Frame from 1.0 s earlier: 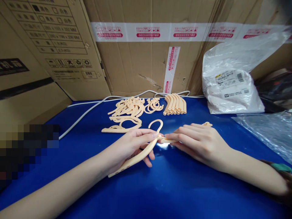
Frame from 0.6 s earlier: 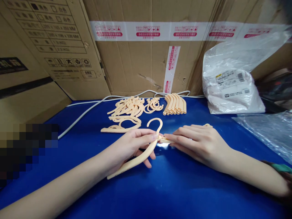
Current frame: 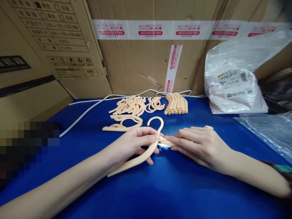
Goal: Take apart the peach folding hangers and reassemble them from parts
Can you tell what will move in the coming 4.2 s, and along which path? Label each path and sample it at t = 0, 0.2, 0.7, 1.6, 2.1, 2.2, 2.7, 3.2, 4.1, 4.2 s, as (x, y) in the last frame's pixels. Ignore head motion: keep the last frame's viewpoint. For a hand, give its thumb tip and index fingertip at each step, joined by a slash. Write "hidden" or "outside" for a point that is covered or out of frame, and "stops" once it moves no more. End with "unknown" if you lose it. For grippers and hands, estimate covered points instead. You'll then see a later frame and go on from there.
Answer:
peach hanger arm with hook: (146, 155) (147, 155) (147, 154) (150, 153) (155, 149) (158, 142) (152, 139) (158, 142) (167, 150) (170, 150)
curved peach hanger arm: (172, 143) (172, 144) (171, 145) (169, 145) (174, 146) (175, 144) (175, 129) (173, 126) (174, 118) (176, 118)
left hand: (163, 137)/(164, 139) (163, 137)/(164, 139) (165, 137)/(166, 137) (165, 139)/(171, 142) (162, 142)/(161, 157) (162, 143)/(156, 157) (158, 141)/(153, 146) (161, 147)/(159, 145) (165, 157)/(166, 143) (163, 155)/(166, 142)
right hand: (174, 148)/(167, 142) (175, 149)/(166, 142) (175, 150)/(166, 143) (174, 150)/(164, 141) (174, 150)/(168, 144) (174, 149)/(171, 144) (180, 141)/(172, 131) (177, 146)/(165, 133) (175, 139)/(175, 136) (178, 134)/(179, 134)

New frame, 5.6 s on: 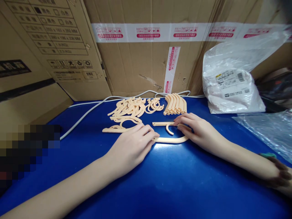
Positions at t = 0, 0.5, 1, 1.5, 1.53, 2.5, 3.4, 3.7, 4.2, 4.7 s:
peach hanger arm with hook: (173, 140) (170, 143) (169, 145) (173, 148) (173, 148) (168, 146) stops
curved peach hanger arm: (169, 123) (173, 123) (178, 121) (184, 123) (184, 123) (181, 120) (180, 119) (180, 120) (178, 121) (178, 124)
peach hanger extension piece: hidden hidden (132, 106) (141, 107) (144, 109) (151, 142) (153, 147) (154, 148) (155, 148) hidden
left hand: (155, 141)/(158, 140) (134, 110)/(133, 108) (131, 108)/(130, 106) (141, 112)/(144, 108) (143, 115)/(146, 111) (154, 144)/(151, 150) (158, 151)/(150, 154) (159, 149)/(150, 152) (160, 149)/(150, 152) (159, 150)/(147, 152)
right hand: (180, 127)/(174, 128) (173, 145)/(171, 145) (176, 149)/(174, 150) (179, 149)/(179, 153) (179, 149)/(179, 152) (173, 150)/(162, 142) (172, 150)/(161, 141) (173, 150)/(162, 143) (172, 151)/(163, 146) (171, 152)/(160, 147)

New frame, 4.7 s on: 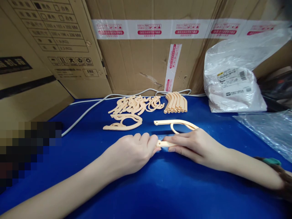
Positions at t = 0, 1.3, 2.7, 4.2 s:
peach hanger arm with hook: (168, 144) (170, 149) (169, 146) (170, 128)
curved peach hanger arm: (178, 122) (178, 120) (179, 121) (191, 119)
peach hanger extension piece: hidden (152, 151) (151, 149) (139, 134)
left hand: (159, 147)/(147, 149) (159, 150)/(149, 153) (157, 147)/(148, 151) (144, 133)/(137, 136)
right hand: (171, 149)/(160, 144) (174, 153)/(161, 146) (173, 151)/(160, 142) (192, 114)/(193, 116)

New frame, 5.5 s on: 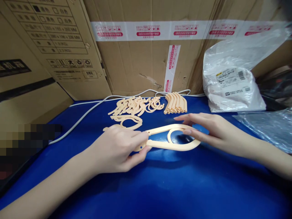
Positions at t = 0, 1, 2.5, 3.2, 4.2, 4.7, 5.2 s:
peach hanger arm with hook: (176, 147) (176, 152) (172, 155) (171, 156) (172, 161) (170, 159) (169, 159)
curved peach hanger arm: (173, 127) (175, 123) (181, 119) (181, 121) (173, 131) (171, 136) (173, 138)
peach hanger extension piece: (140, 147) (146, 151) (161, 139) (166, 146) (161, 150) (161, 142) (162, 140)
left hand: (147, 146)/(137, 152) (143, 153)/(144, 157) (153, 155)/(153, 151) (151, 155)/(159, 151) (148, 153)/(161, 154) (151, 140)/(154, 141) (155, 148)/(158, 144)
right hand: (185, 132)/(176, 122) (188, 132)/(179, 132) (183, 132)/(177, 126) (183, 131)/(176, 128) (179, 143)/(170, 138) (178, 150)/(167, 144) (176, 153)/(170, 145)

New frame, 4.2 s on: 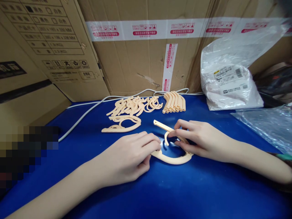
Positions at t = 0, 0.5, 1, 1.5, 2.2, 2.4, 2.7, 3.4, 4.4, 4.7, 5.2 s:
peach hanger arm with hook: (171, 161) (169, 159) (168, 158) (157, 162) (150, 156) (154, 140) (155, 135) (150, 129) (148, 132) (147, 133) (157, 129)
curved peach hanger arm: (171, 130) (169, 136) (171, 138) (174, 152) (168, 155) (164, 156) (161, 154) (159, 156) (160, 156) (159, 157) (162, 157)
peach hanger extension piece: (160, 150) (159, 142) (160, 140) (161, 137) (160, 135) (162, 135) (162, 135) (159, 130) (160, 131) (160, 131) (166, 132)
peach hanger extension piece: hidden hidden hidden hidden hidden hidden hidden hidden (131, 109) (130, 103) (173, 116)
left hand: (147, 153)/(159, 154) (149, 141)/(153, 142) (153, 148)/(157, 144) (159, 153)/(159, 141) (159, 151)/(159, 148) (158, 152)/(158, 147) (156, 152)/(159, 143) (155, 142)/(154, 133) (134, 114)/(128, 118) (130, 108)/(126, 112) (165, 133)/(158, 142)
right hand: (178, 143)/(168, 138) (176, 149)/(166, 144) (174, 152)/(168, 145) (175, 156)/(168, 149) (173, 144)/(169, 137) (173, 147)/(172, 140) (173, 147)/(172, 143) (177, 157)/(169, 151) (181, 156)/(174, 152) (179, 156)/(174, 152) (178, 149)/(166, 124)

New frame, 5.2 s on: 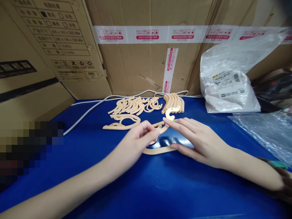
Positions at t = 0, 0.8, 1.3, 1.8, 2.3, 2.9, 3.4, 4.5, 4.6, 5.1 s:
peach hanger arm with hook: (154, 126) (154, 126) (152, 127) (149, 125) (144, 124) (144, 126) (150, 126) (152, 131) stops
curved peach hanger arm: (157, 151) (157, 151) (158, 150) (158, 144) (157, 139) (156, 140) (156, 143) (157, 144) stops
peach hanger extension piece: (162, 129) (162, 129) (158, 128) (154, 126) (151, 123) (153, 126) (154, 128) (156, 134) stops
peach hanger extension piece: (170, 115) (180, 136) (177, 126) (180, 126) (177, 128) (178, 132) (179, 136) (177, 142) (178, 142) (181, 143)
left hand: (161, 130)/(155, 138) (166, 160)/(165, 158) (163, 155)/(161, 146) (158, 146)/(157, 147) (156, 140)/(154, 143) (157, 142)/(154, 145) (161, 148)/(157, 148) (160, 147)/(161, 147) (160, 148)/(161, 147) (161, 149)/(163, 146)
right hand: (173, 145)/(163, 122) (175, 141)/(173, 137) (183, 131)/(170, 122) (176, 129)/(171, 126) (177, 130)/(173, 134) (173, 137)/(169, 139) (173, 140)/(169, 142) (173, 143)/(168, 137) (173, 143)/(168, 137) (173, 145)/(167, 140)

